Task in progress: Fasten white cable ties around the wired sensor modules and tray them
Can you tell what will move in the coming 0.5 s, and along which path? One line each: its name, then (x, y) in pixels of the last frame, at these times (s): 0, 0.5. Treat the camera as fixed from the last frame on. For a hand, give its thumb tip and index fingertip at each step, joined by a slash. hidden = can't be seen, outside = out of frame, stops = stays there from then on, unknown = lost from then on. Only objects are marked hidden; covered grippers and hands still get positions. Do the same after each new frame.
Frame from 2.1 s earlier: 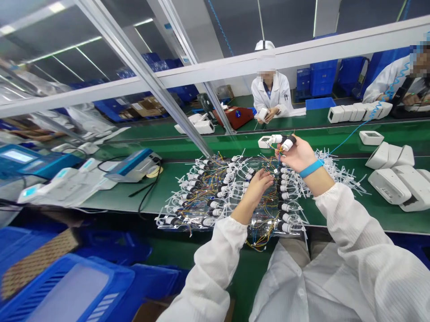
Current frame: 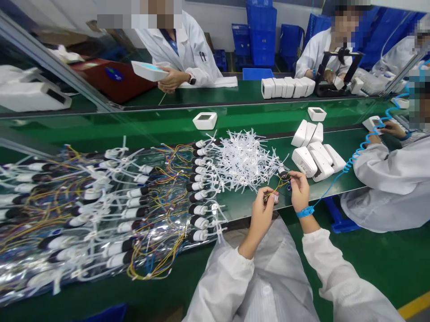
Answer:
right hand: (292, 179)/(290, 175) (282, 185)/(275, 175)

